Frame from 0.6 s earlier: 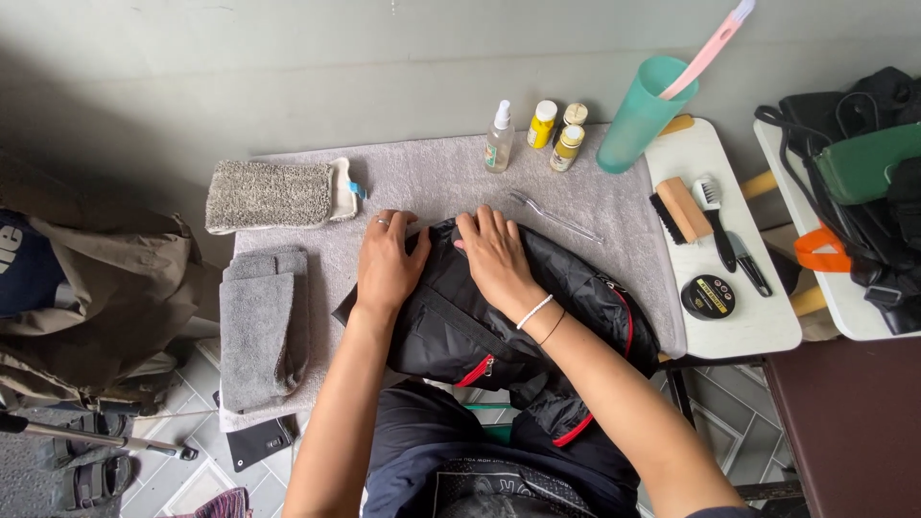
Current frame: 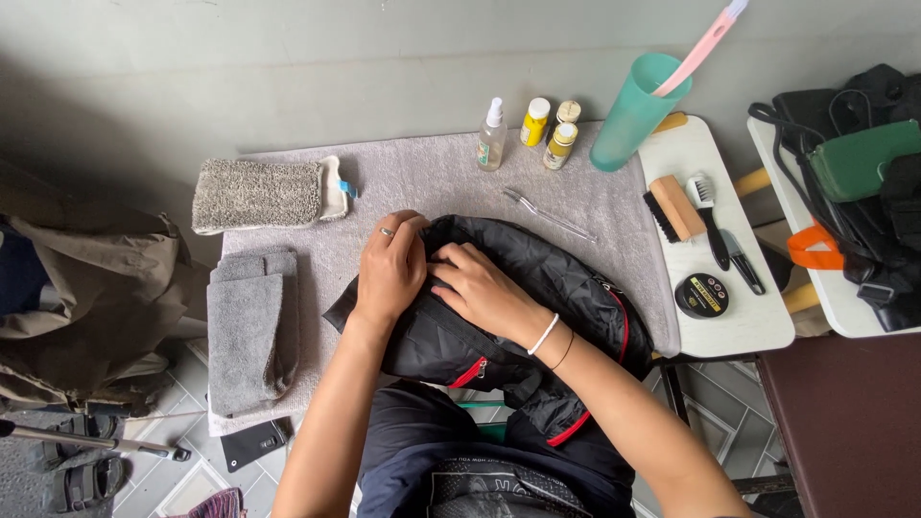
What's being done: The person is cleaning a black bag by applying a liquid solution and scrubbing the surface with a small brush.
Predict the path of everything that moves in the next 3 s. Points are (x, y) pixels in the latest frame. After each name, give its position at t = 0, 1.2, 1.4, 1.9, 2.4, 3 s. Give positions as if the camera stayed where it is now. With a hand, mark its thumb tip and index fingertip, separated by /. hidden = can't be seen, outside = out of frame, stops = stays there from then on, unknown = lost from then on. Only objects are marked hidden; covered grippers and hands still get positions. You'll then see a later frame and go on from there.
left hand: (415, 235)/(427, 231) (431, 227)/(445, 224) (426, 228)/(434, 208) (439, 233)/(451, 225) (429, 227)/(447, 215) (425, 224)/(439, 210)
right hand: (437, 292)/(431, 276) (501, 278)/(483, 282) (460, 241)/(451, 242) (500, 267)/(492, 272) (538, 296)/(529, 308) (468, 266)/(450, 264)

